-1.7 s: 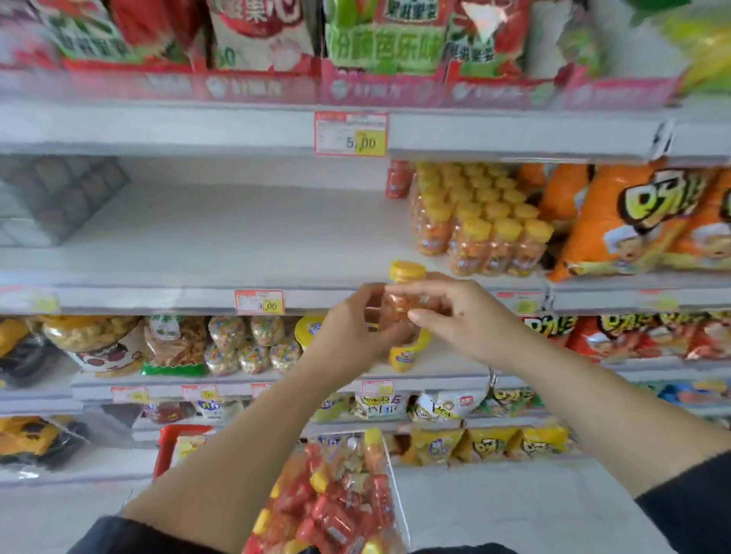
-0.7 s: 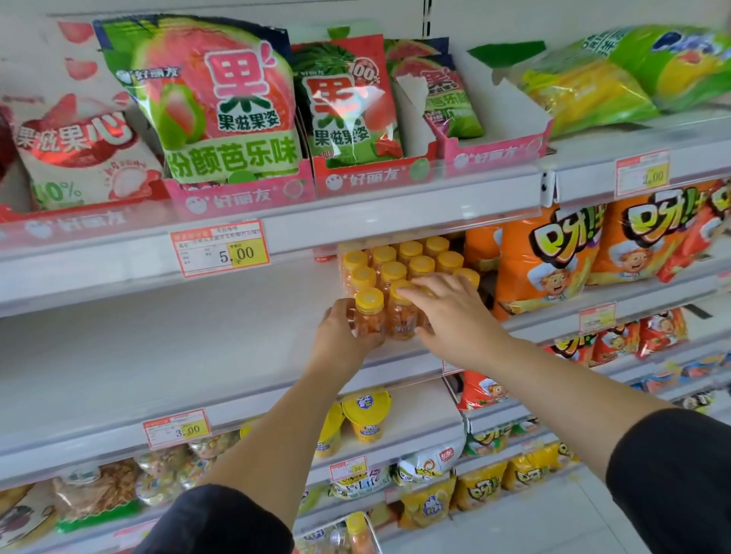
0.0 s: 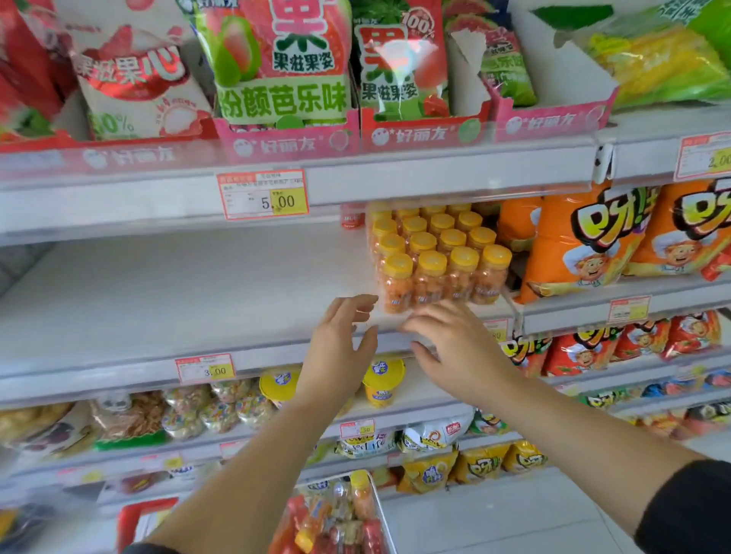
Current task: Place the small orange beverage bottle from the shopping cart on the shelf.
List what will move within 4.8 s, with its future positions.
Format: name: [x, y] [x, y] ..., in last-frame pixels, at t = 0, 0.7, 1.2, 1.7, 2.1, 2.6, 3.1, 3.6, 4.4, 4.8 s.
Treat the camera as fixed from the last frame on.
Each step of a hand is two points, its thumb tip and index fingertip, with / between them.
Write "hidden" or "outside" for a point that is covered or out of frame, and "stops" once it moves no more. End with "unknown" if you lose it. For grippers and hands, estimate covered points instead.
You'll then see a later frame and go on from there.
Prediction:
small orange bottle with yellow cap: hidden outside outside outside [245, 523] [338, 381] [360, 330] [359, 278] [450, 220] [451, 223]
small orange bottle with yellow cap: hidden [299, 526] [312, 536] [311, 526] [310, 487] [394, 380] [443, 320] [449, 241] [507, 218] [492, 222]
left hand: [371, 331]/[376, 302] outside outside outside [248, 512]/[243, 484] [344, 363]/[345, 327] [362, 297]/[361, 307] [366, 286]/[363, 259] [461, 230]/[444, 209] [459, 227]/[448, 207]
right hand: [416, 347]/[403, 333] [315, 548]/[309, 543] [331, 524]/[296, 527] [313, 536]/[304, 513] [311, 480]/[309, 456] [393, 361]/[376, 357] [431, 310]/[422, 299] [434, 242]/[449, 213] [498, 216]/[506, 197] [482, 216]/[489, 200]

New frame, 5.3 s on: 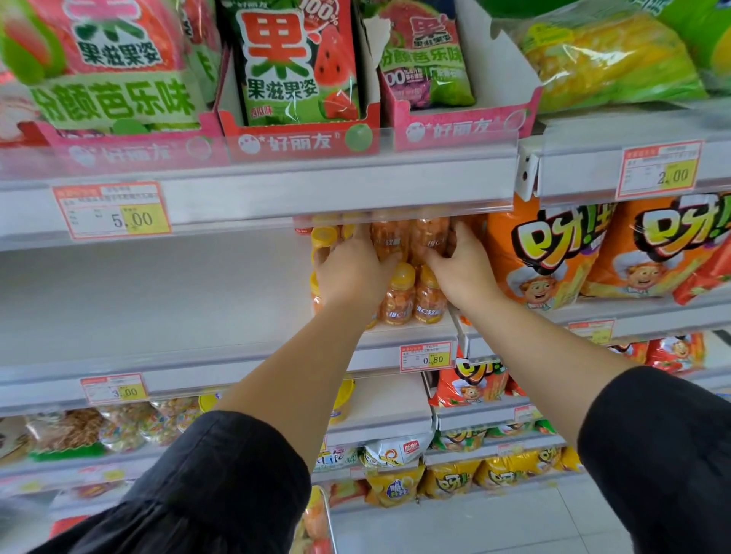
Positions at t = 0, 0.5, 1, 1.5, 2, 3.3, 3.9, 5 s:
small orange bottle with yellow cap: [391, 238] [395, 235] [392, 224] [390, 220] [389, 220] [379, 227] stops
small orange bottle with yellow cap: [431, 236] [432, 234] [433, 223] [425, 220] [421, 219] [416, 224] stops
small orange bottle with yellow cap: outside outside outside outside outside outside outside [217, 530]
left hand: [394, 249]/[371, 230] [400, 245]/[374, 232] [390, 231]/[374, 241] [393, 226]/[375, 237] [394, 227]/[374, 232] [323, 377]/[332, 350] outside outside
right hand: [418, 247]/[436, 226] [419, 241]/[433, 226] [416, 226]/[437, 211] [410, 230]/[427, 207] [409, 229]/[425, 210] [394, 339]/[392, 307] outside [221, 519]/[207, 529]

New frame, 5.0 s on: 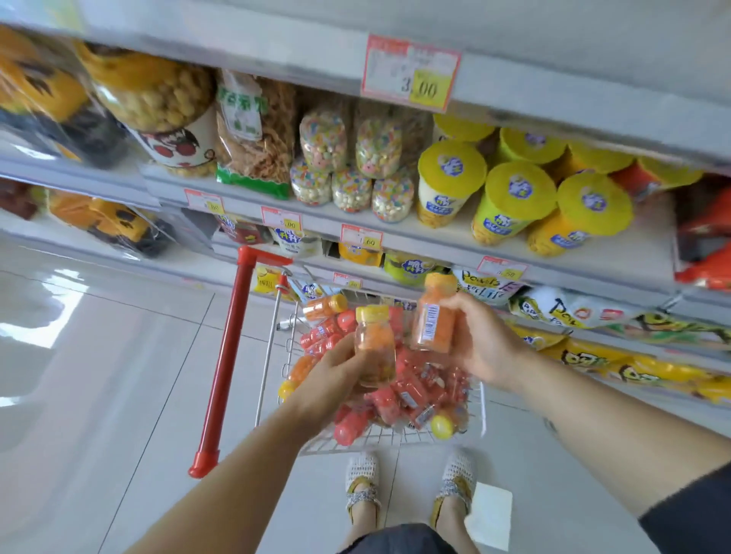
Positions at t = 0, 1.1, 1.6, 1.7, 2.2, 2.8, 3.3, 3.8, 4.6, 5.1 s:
small orange bottle with yellow cap: [375, 345] outside outside outside outside outside outside outside stops
small orange bottle with yellow cap: [435, 313] outside outside outside outside outside outside outside outside outside
left hand: [386, 360]/[388, 357] outside outside outside outside outside outside outside outside outside
right hand: [436, 305]/[416, 308] outside outside outside outside outside outside outside outside outside

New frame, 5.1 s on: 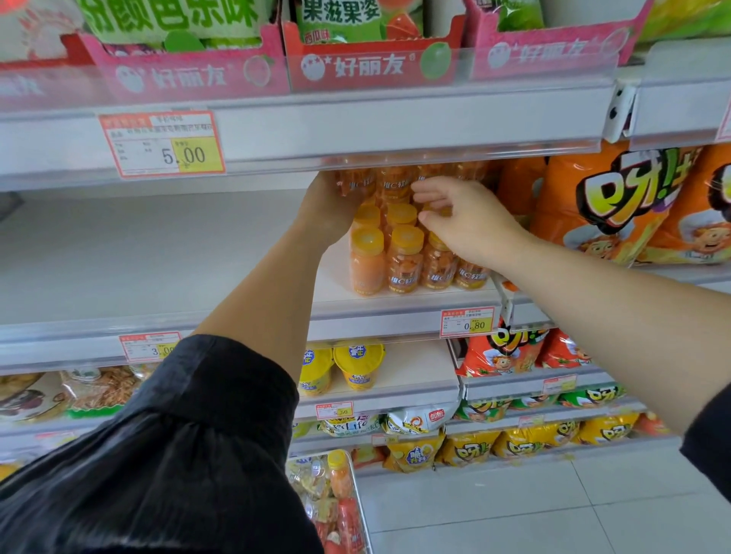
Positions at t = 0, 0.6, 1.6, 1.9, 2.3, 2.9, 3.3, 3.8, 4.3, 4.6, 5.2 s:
small orange bottle with yellow cap: hidden hidden hidden hidden hidden outside outside outside outside [108, 548] [388, 349]
small orange bottle with yellow cap: hidden hidden hidden hidden hidden outside outside outside outside outside [469, 341]
left hand: [369, 186]/[359, 170] [370, 191]/[355, 174] [364, 198]/[348, 175] [332, 236]/[327, 207] [225, 431]/[234, 410] outside outside outside outside [64, 529]/[77, 531] [412, 367]/[411, 331]
right hand: [422, 218]/[411, 188] [403, 220]/[395, 183] [403, 223]/[398, 188] [382, 256]/[367, 241] [303, 445]/[291, 443] outside outside outside outside outside [459, 353]/[482, 286]

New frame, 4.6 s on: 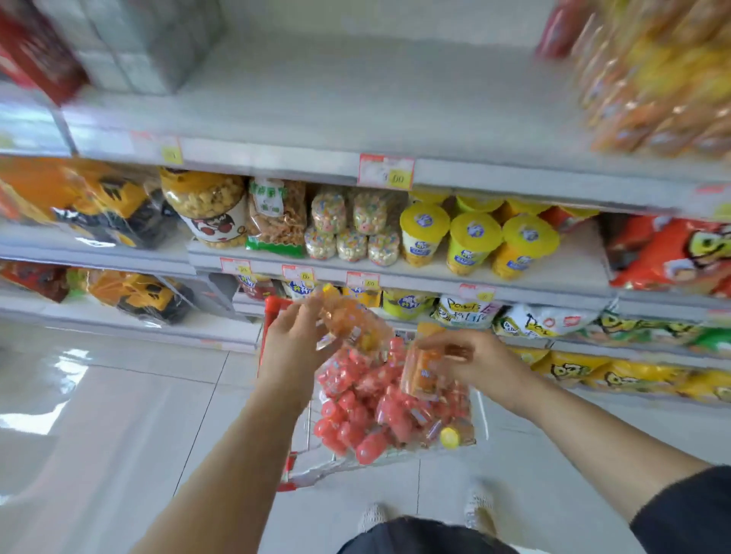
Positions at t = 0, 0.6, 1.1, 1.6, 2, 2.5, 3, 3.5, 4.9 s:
small orange bottle with yellow cap: [354, 323] [730, 173] outside outside outside outside outside outside outside
small orange bottle with yellow cap: [426, 361] outside outside outside outside outside outside outside outside
left hand: [321, 301]/[331, 305] outside outside outside outside/[712, 2] outside/[714, 22] outside/[713, 6] outside/[713, 16] [506, 275]/[516, 260]
right hand: [426, 373]/[415, 353] outside outside outside outside outside outside outside [550, 290]/[542, 281]

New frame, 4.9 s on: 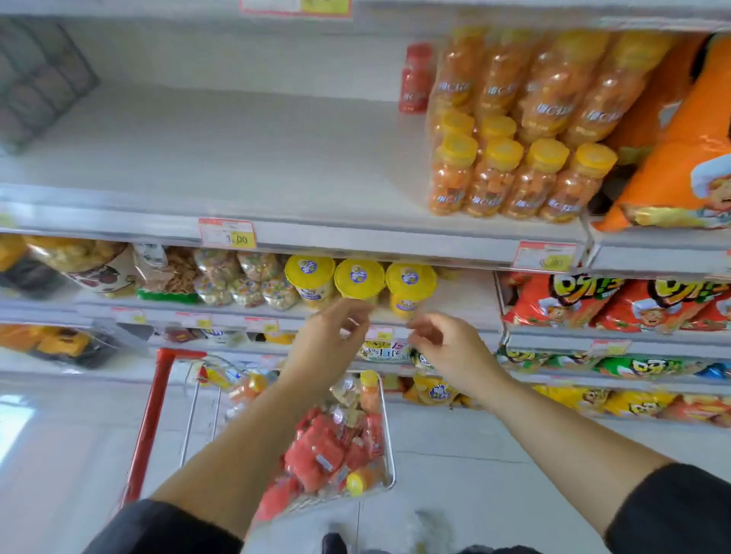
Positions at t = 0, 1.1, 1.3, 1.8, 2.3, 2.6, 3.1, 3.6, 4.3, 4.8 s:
small orange bottle with yellow cap: [364, 479] [371, 471] [374, 473] [351, 433] [379, 348] [444, 335] [503, 129] [493, 59] [491, 61] [488, 67]
small orange bottle with yellow cap: [370, 392] [370, 401] [378, 396] [398, 383] [492, 316] [535, 293] [573, 115] [515, 106] [517, 99] [514, 97]
left hand: [363, 328]/[372, 314] [349, 485]/[378, 458] [352, 482]/[375, 473] [345, 423]/[351, 411] [349, 285]/[389, 301] [418, 257]/[425, 276] [471, 156]/[461, 135] [463, 104]/[456, 80] [457, 103]/[456, 70] [467, 121]/[451, 84]
right hand: [411, 340]/[405, 331] [374, 412]/[367, 396] [383, 400]/[380, 384] [409, 377]/[410, 376] [521, 251]/[464, 291] [549, 247]/[529, 267] [542, 132]/[556, 107] [490, 117]/[531, 84] [509, 114]/[551, 71] [484, 163]/[498, 126]

